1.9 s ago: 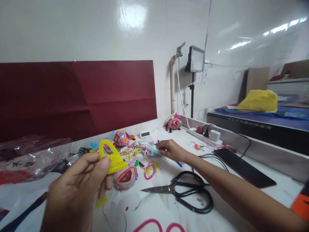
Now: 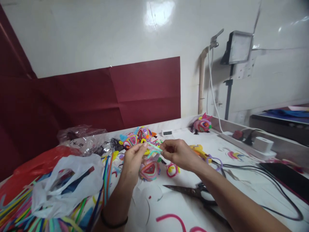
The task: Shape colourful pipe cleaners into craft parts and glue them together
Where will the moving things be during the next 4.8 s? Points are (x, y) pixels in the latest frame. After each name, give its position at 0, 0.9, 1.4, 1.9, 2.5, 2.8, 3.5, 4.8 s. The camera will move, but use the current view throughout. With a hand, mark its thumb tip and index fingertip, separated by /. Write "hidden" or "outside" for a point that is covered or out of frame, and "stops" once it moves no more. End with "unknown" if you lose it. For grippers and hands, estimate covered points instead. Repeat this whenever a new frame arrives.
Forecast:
yellow pipe cleaner loop piece: (146, 152) (143, 152) (147, 148) (131, 141) (123, 139) (110, 138) (106, 137) (96, 138)
mint green pipe cleaner: (154, 149) (154, 145) (164, 145) (183, 145) (175, 153) stops
left hand: (148, 144)/(150, 147) (146, 144)/(146, 147) (150, 145)/(150, 146) (135, 141)/(133, 138) (126, 140)/(127, 136) (113, 139)/(113, 135) (110, 138)/(110, 134) (101, 139)/(98, 135)
right hand: (164, 154)/(162, 155) (154, 149)/(155, 140) (158, 145)/(159, 145) (178, 150)/(175, 149) (177, 144)/(174, 146) (158, 141)/(158, 139) (153, 145)/(152, 141) (158, 143)/(155, 145)

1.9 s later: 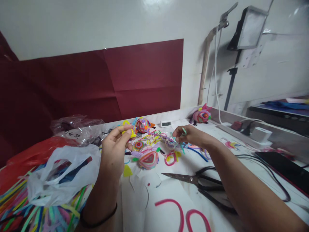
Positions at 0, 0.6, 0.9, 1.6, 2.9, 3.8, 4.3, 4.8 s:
yellow pipe cleaner loop piece: (129, 130) (121, 128) (105, 127) (101, 126) (88, 126) (100, 125) (105, 126) (106, 125)
mint green pipe cleaner: (183, 135) (174, 143) (174, 143) (174, 143) (174, 143) hidden hidden hidden
left hand: (133, 130)/(131, 128) (124, 129)/(124, 125) (109, 128)/(108, 123) (105, 127)/(105, 123) (94, 127)/(91, 123) (105, 128)/(101, 123) (108, 129)/(106, 124) (111, 128)/(109, 123)
right hand: (177, 141)/(174, 139) (176, 135)/(173, 136) (157, 132)/(157, 129) (151, 135)/(151, 132) (156, 134)/(153, 136) (150, 133)/(151, 133) (145, 142)/(148, 143) (146, 136)/(145, 135)

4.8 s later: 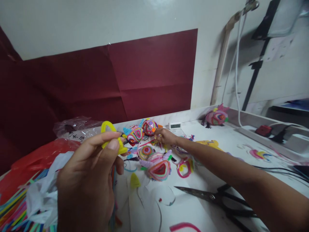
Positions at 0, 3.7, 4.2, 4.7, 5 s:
yellow pipe cleaner loop piece: (112, 138) (112, 156) (120, 160) (132, 150) (156, 151)
large black-handled scissors: (216, 198) (250, 220) (245, 208) (265, 230) outside
left hand: (118, 142)/(115, 135) (125, 159)/(121, 148) (128, 162)/(129, 154) (141, 157)/(141, 148) (163, 155)/(154, 149)
right hand: (154, 140)/(153, 138) outside outside unknown

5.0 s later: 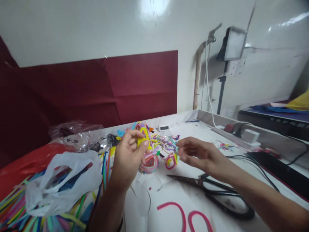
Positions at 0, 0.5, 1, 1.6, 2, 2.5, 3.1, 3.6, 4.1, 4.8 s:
yellow pipe cleaner loop piece: (143, 139) (157, 145) (160, 143) (153, 149) (150, 156) (153, 164) (154, 163) (158, 161) (160, 161) (163, 164)
left hand: (148, 141)/(142, 138) (162, 148)/(153, 139) (159, 146)/(157, 150) (154, 148)/(151, 149) (151, 157)/(150, 160) (155, 165)/(154, 166) (158, 167)/(157, 172) (156, 166)/(156, 172) (160, 168)/(159, 170) (156, 174)/(158, 172)
right hand: (182, 158)/(179, 151) (159, 143)/(162, 146) (162, 138)/(165, 143) (155, 158)/(160, 158) (153, 166)/(158, 168) (157, 171)/(161, 174) (162, 170)/(162, 172) (162, 170)/(162, 169) (162, 168)/(164, 169) (162, 171)/(162, 173)

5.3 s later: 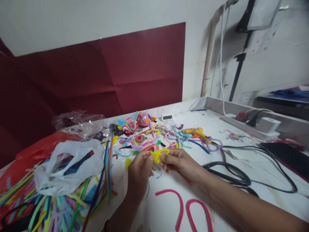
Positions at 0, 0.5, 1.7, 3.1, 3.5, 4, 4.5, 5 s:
yellow pipe cleaner loop piece: (159, 155) (159, 157) (162, 158) (162, 161) (161, 163) stops
left hand: (152, 156)/(152, 155) (154, 157)/(154, 159) (157, 167)/(158, 167) (155, 163)/(155, 161) (156, 164)/(156, 163) (156, 165)/(157, 164) (155, 165)/(158, 165) (156, 166)/(159, 167)
right hand: (159, 157)/(160, 162) (158, 160)/(162, 165) (161, 167)/(163, 167) (163, 170)/(164, 172) (158, 163)/(160, 164) stops

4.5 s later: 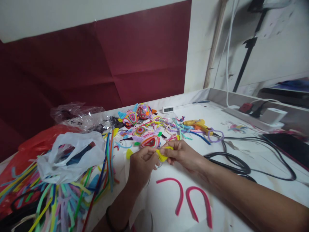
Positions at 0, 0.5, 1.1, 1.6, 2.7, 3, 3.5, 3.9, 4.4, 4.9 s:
yellow pipe cleaner loop piece: (163, 154) (163, 155) (163, 154) (160, 150) (131, 135) (132, 135) (132, 135) (132, 135) (133, 135) (147, 138)
large black-handled scissors: (220, 162) (220, 162) (220, 162) (220, 162) (206, 165) (206, 164) (202, 162) stops
yellow hot glue gun: (197, 124) (197, 124) (197, 124) (197, 124) (197, 124) (197, 124) (195, 121) (194, 103) (199, 100) (199, 100)
left hand: (156, 156)/(159, 155) (156, 156)/(160, 157) (157, 155)/(161, 156) (155, 152)/(156, 152) (130, 140)/(128, 140) (131, 141)/(130, 141) (131, 140)/(129, 140) (131, 141)/(129, 140) (132, 141)/(130, 141) (143, 141)/(142, 139)
right hand: (158, 153)/(160, 155) (159, 153)/(161, 156) (159, 154)/(161, 156) (158, 153)/(161, 151) (223, 167)/(215, 163) (225, 163)/(221, 164) (198, 125)/(200, 122) (200, 114)/(202, 112) (201, 113)/(205, 110) (198, 114)/(202, 113)

